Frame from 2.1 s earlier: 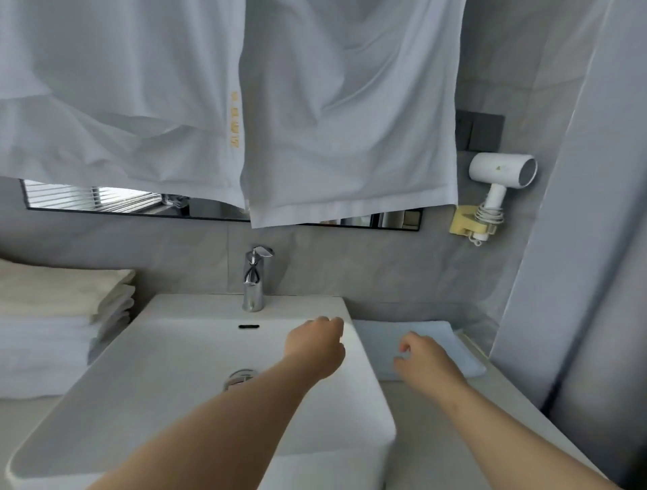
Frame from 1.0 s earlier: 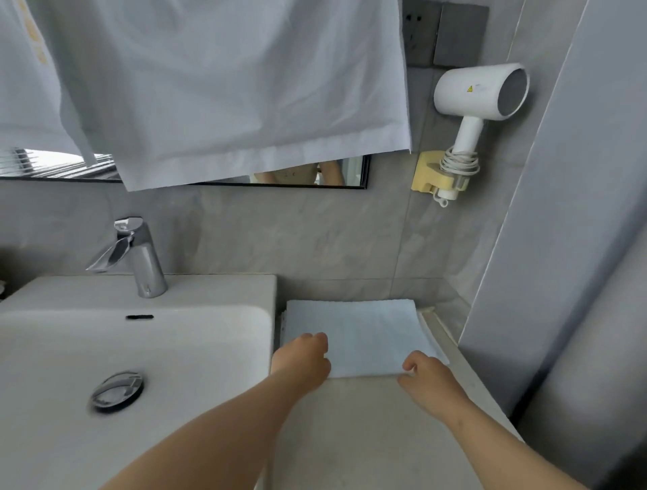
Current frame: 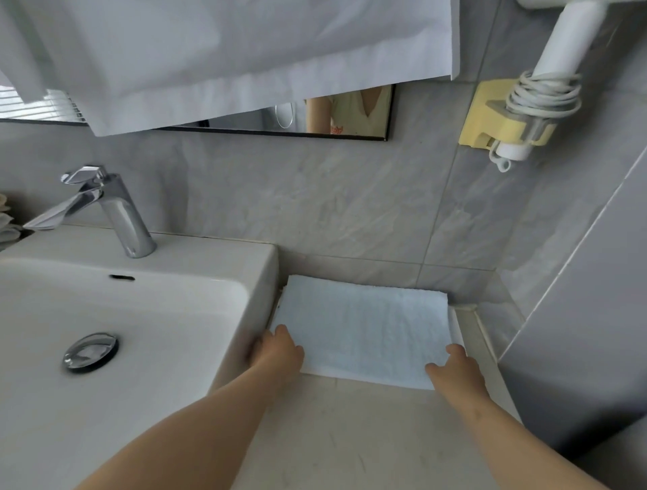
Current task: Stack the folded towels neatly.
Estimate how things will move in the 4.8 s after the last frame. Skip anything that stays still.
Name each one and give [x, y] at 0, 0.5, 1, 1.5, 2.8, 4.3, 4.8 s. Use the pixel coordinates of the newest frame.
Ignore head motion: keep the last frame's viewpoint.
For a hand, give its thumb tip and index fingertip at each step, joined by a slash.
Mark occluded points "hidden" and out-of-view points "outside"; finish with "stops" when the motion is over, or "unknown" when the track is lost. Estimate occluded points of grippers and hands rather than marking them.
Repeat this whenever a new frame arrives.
light blue folded towel: [364, 330] [366, 331] [369, 335] [369, 387] [304, 325] outside outside
left hand: [296, 342]/[282, 336] [294, 338]/[277, 313] [301, 330]/[290, 323] [282, 376]/[281, 383] [218, 278]/[225, 282] outside outside
right hand: [430, 365]/[447, 345] [424, 367]/[444, 357] [440, 352]/[436, 348] [453, 386]/[444, 379] [368, 272]/[360, 261] outside outside

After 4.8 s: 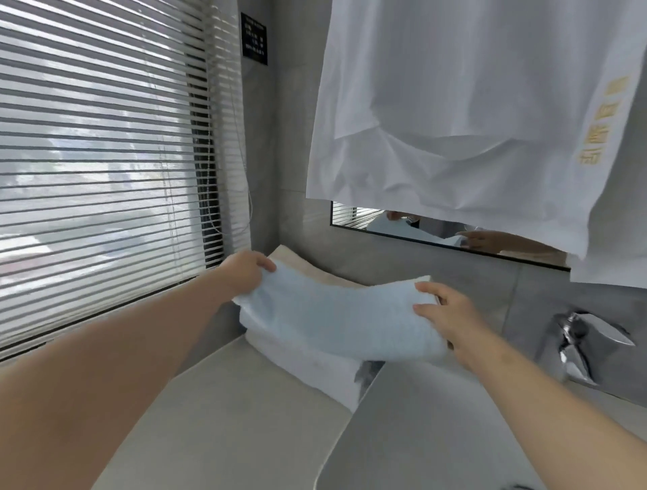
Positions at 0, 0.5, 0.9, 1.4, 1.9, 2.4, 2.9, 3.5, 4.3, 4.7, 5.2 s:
light blue folded towel: [342, 318] [313, 278] [320, 282] [323, 292] [324, 277] stops
left hand: [250, 267]/[272, 265] [245, 235]/[259, 233] [254, 243]/[271, 238] [260, 264]/[273, 254] [286, 266]/[297, 249] [389, 320]/[401, 308] outside outside outside outside outside
right hand: [415, 304]/[412, 281] [362, 278]/[362, 260] [357, 282]/[360, 263] [369, 301]/[372, 288] [372, 296]/[378, 288] [457, 352]/[463, 336] outside outside outside outside outside

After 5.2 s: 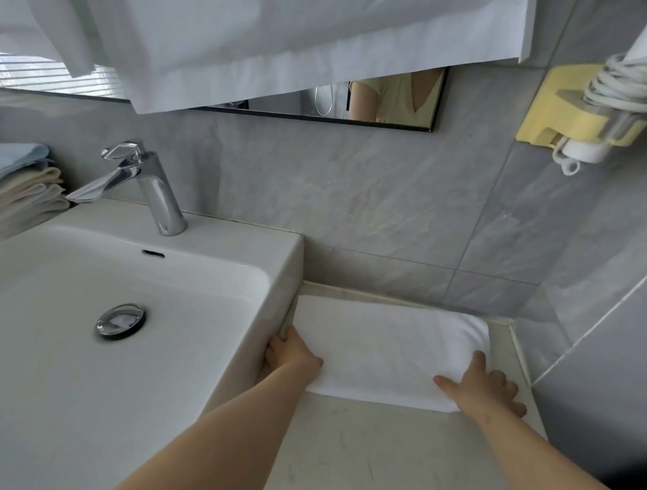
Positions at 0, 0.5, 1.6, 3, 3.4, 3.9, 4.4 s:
white folded towel: [384, 351] [377, 360] [286, 337] outside outside outside outside
left hand: [320, 355]/[286, 325] [313, 366]/[289, 349] [203, 288]/[206, 280] outside outside outside outside
right hand: [435, 369]/[481, 351] [433, 385]/[459, 378] [365, 326]/[383, 297] outside outside outside outside

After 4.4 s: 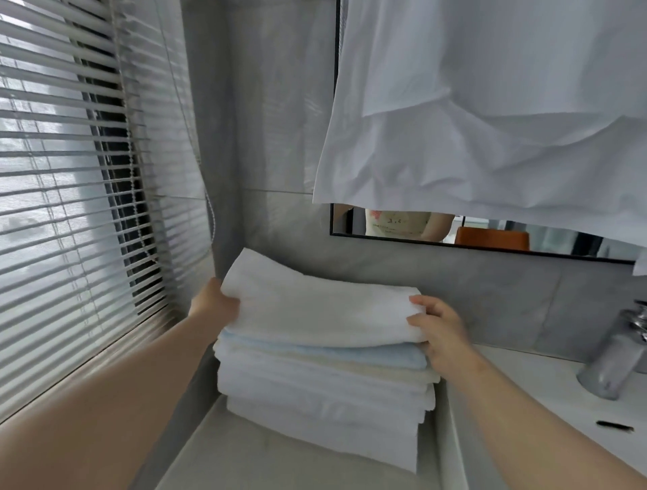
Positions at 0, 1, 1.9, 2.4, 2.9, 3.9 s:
white folded towel: [323, 310] [323, 307] [325, 317] [319, 311] [327, 316] [337, 312]
left hand: [231, 298]/[227, 288] [251, 296]/[244, 302] [253, 316]/[222, 336] [333, 326]/[337, 359] [282, 308]/[269, 327] [271, 305]/[251, 304]
right hand: [406, 322]/[407, 301] [396, 310]/[397, 311] [409, 332]/[407, 335] [395, 307]/[399, 315] [403, 327]/[401, 328] [416, 318]/[419, 322]

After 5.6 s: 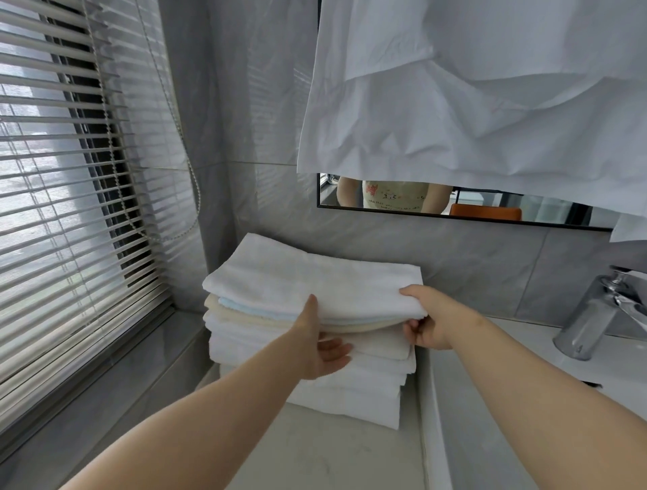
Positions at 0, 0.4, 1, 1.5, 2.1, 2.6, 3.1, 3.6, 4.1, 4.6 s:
light blue folded towel: [323, 323] [322, 322] [318, 309] [317, 328] hidden hidden [317, 321] [318, 321] [321, 320] [323, 333]
stack of cream and white folded towels: [334, 379] [323, 359] [314, 340] [311, 354] [319, 362] [321, 368] [332, 365] [318, 352] [319, 343] [322, 354]
left hand: [320, 295]/[334, 333] [275, 272]/[269, 295] [239, 253]/[215, 262] [239, 274]/[215, 285] [267, 282]/[238, 302] [265, 286]/[246, 309] [324, 288]/[323, 328] [259, 263]/[248, 296] [243, 260]/[224, 295] [248, 279]/[222, 310]
right hand: [394, 294]/[403, 306] [396, 304]/[400, 313] [388, 285]/[387, 284] [386, 304]/[391, 306] [391, 302]/[397, 313] [388, 308]/[394, 323] [386, 289]/[385, 295] [385, 296]/[381, 307] [389, 292]/[385, 296] [394, 304]/[393, 310]

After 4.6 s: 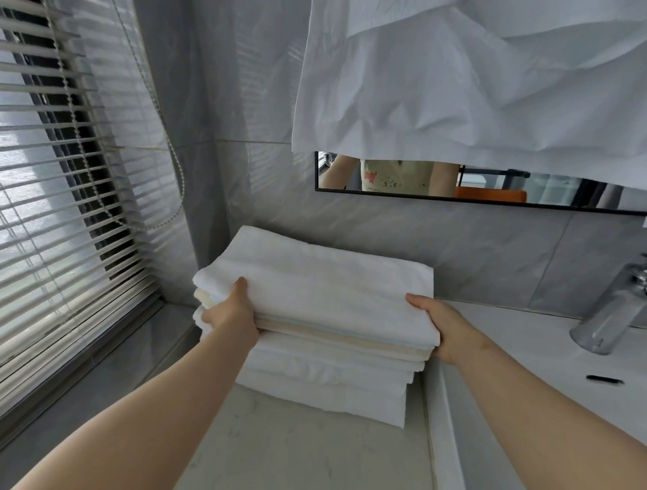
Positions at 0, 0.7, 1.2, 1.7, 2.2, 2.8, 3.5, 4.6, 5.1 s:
light blue folded towel: [323, 327] [320, 319] [317, 312] [322, 319] [318, 330] hidden hidden [315, 322] hidden
white folded towel: [323, 286] [322, 286] [319, 278] [321, 280] [319, 287] [315, 288] [314, 288] [316, 282] [308, 285]
stack of cream and white folded towels: [323, 366] [322, 370] [322, 365] [319, 359] [314, 364] [311, 364] [313, 368] [316, 360] [309, 362]
left hand: [240, 272]/[213, 305] [234, 282]/[241, 322] [297, 272]/[306, 316] [224, 262]/[205, 288] [226, 266]/[205, 288] [215, 269]/[192, 297] [267, 288]/[263, 324] [220, 266]/[202, 305] [210, 278]/[190, 308]
right hand: [400, 298]/[399, 303] [402, 302]/[414, 329] [399, 282]/[404, 305] [398, 294]/[386, 304] [395, 308]/[386, 307] [392, 309]/[387, 313] [396, 302]/[401, 333] [395, 294]/[380, 309] [386, 295]/[378, 295]

